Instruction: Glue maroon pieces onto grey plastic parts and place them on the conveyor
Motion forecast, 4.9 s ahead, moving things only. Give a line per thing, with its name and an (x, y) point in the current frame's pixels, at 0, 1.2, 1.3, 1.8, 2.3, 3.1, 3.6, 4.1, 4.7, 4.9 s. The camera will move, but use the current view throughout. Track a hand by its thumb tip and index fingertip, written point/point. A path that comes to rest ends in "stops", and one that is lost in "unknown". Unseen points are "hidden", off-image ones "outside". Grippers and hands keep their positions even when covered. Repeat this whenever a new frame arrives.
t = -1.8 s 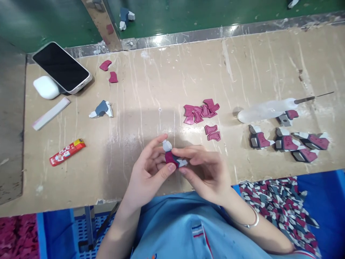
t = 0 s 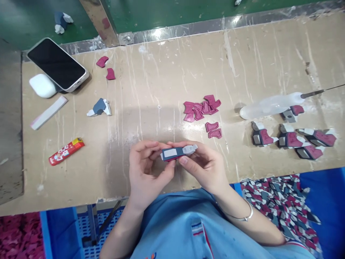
grey plastic part with maroon piece: (178, 152) (185, 155) (185, 156) (182, 160) (182, 160) (184, 158) (263, 149) (298, 149) (312, 167) (260, 154)
grey and white plastic part: hidden outside outside outside outside outside outside (149, 30) (198, 124) (192, 153)
left hand: (174, 159)/(159, 147) (197, 165)/(164, 161) (199, 164)/(170, 162) (199, 163)/(165, 163) (201, 163)/(167, 165) (183, 157)/(171, 150) (146, 38)/(143, 35) outside (155, 135)/(135, 130) (155, 160)/(132, 157)
right hand: (178, 158)/(169, 149) (186, 148)/(179, 152) (180, 149)/(184, 156) (171, 155)/(192, 162) (176, 156)/(195, 162) (179, 153)/(191, 159) (273, 151)/(251, 130) (319, 155)/(292, 121) (336, 161)/outside (261, 141)/(248, 139)

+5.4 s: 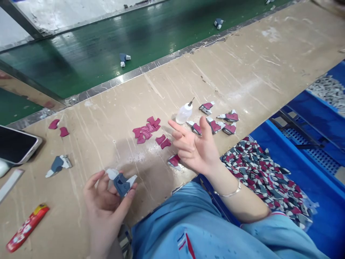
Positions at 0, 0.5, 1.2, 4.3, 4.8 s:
grey plastic part with maroon piece: (174, 160) (202, 150) hidden (204, 140) (204, 140)
grey and white plastic part: (122, 183) (106, 189) (107, 181) (133, 179) (132, 179)
clear glue bottle with needle tip: (184, 114) (184, 114) (184, 114) (181, 166) (175, 150)
left hand: (133, 184)/(109, 175) (131, 186)/(107, 169) (130, 185)/(106, 167) (147, 184)/(135, 159) (147, 185)/(135, 160)
right hand: (194, 113)/(168, 127) (188, 146)/(185, 145) (201, 130)/(203, 136) (155, 180)/(153, 159) (181, 149)/(170, 145)

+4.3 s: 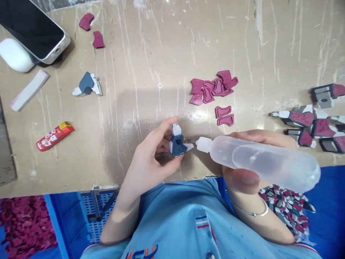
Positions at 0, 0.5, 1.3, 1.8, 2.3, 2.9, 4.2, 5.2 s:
grey and white plastic part: (178, 143) (178, 143) (177, 144) (177, 143) (174, 140) (170, 143) (180, 141) (183, 143)
clear glue bottle with needle tip: (261, 160) (292, 135) (315, 81) stops
flat maroon piece: (225, 121) (225, 121) (225, 121) (183, 142) (178, 142) (169, 147) (176, 149) (178, 151)
left hand: (183, 155)/(180, 119) (181, 154)/(179, 120) (179, 153)/(176, 120) (178, 154)/(176, 119) (175, 155)/(176, 119) (179, 152)/(163, 124) (176, 151)/(171, 122) (174, 145)/(175, 145)
right hand: (198, 156)/(201, 130) (338, 140)/(268, 121) (222, 118)/(229, 118) (201, 145)/(180, 147) (186, 160)/(167, 159) (191, 154)/(183, 140) (172, 150)/(170, 138) (177, 147)/(177, 141)

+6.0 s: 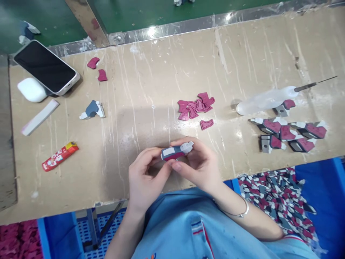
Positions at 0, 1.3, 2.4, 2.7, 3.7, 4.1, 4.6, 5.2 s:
grey and white plastic part: (176, 152) (228, 149) (243, 151) stops
flat maroon piece: (174, 157) (230, 151) (245, 152) stops
grey plastic part with maroon piece: hidden hidden outside (211, 165) (202, 173) (200, 174) (199, 174) (187, 173)
left hand: (173, 159)/(171, 155) (177, 158)/(172, 156) (226, 214)/(215, 163) (211, 169)/(205, 161) (202, 181)/(196, 175) (190, 179)/(198, 172) (186, 178)/(196, 173) (181, 175)/(179, 169)
right hand: (170, 165)/(170, 148) (250, 155)/(247, 149) outside/(335, 166) (233, 178)/(212, 161) (194, 174)/(193, 169) (201, 173)/(202, 176) (198, 178)/(197, 176) (201, 182)/(198, 180)

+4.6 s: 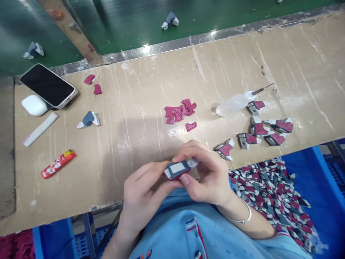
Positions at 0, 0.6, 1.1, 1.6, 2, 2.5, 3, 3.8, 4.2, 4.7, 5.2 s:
grey and white plastic part: (225, 150) (225, 150) (225, 150) (225, 150) (225, 150) (248, 146) (256, 143) hidden hidden hidden hidden
grey and white plastic part: (170, 20) (170, 20) (170, 20) (170, 20) (137, 21) (113, 21) (113, 5) (156, 155) (148, 154) stops
clear glue bottle with needle tip: (235, 104) (235, 104) (235, 104) (235, 104) (235, 104) (235, 104) (235, 104) (228, 103) (202, 142) (194, 145) (196, 160)
flat maroon piece: (226, 150) (226, 150) (226, 150) (226, 150) (226, 150) (251, 146) (260, 142) hidden hidden hidden hidden
grey plastic part with maroon piece: (181, 168) (170, 168) (251, 146) hidden hidden hidden hidden hidden hidden hidden hidden
grey plastic part with maroon piece: (256, 107) (256, 107) (256, 107) (256, 107) (248, 112) hidden hidden hidden hidden hidden hidden
left hand: (173, 175)/(179, 169) (168, 172)/(166, 167) unknown
right hand: (179, 172)/(175, 169) (176, 172)/(174, 171) (240, 139)/(251, 125) (233, 117)/(238, 104) (225, 130)/(236, 112) (239, 133)/(243, 122) (265, 143)/(262, 131) (231, 95)/(219, 114) (190, 149)/(188, 136) (179, 154)/(182, 139) (179, 168)/(179, 154)

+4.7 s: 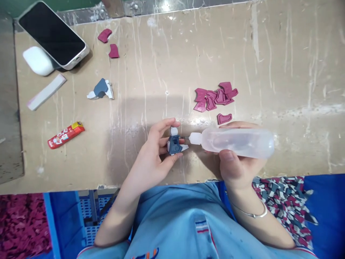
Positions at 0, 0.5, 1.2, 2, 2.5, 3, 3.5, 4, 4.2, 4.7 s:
grey and white plastic part: (175, 143) (175, 144) (175, 143) (177, 143) (195, 138) (187, 143) (176, 147) (174, 146) (174, 145) (181, 149)
clear glue bottle with needle tip: (233, 142) (234, 161) (250, 161) (244, 149) (325, 106) (330, 109) stops
flat maroon piece: (224, 119) (224, 119) (224, 119) (224, 119) (224, 119) (220, 120) (186, 152) (177, 146) (176, 146) (177, 150)
left hand: (182, 154)/(176, 124) (180, 154)/(178, 125) (182, 154)/(178, 125) (182, 153)/(182, 126) (177, 150)/(180, 119) (176, 148)/(178, 127) (181, 154)/(178, 123) (175, 155)/(181, 127) (180, 156)/(180, 127) (185, 157)/(177, 131)
right hand: (218, 151)/(219, 132) (215, 170)/(210, 149) (224, 171)/(224, 152) (219, 154)/(221, 136) (330, 108)/(312, 105) (226, 117)/(211, 114) (196, 157)/(190, 151) (183, 156)/(170, 157) (183, 154)/(170, 154) (187, 158)/(194, 158)

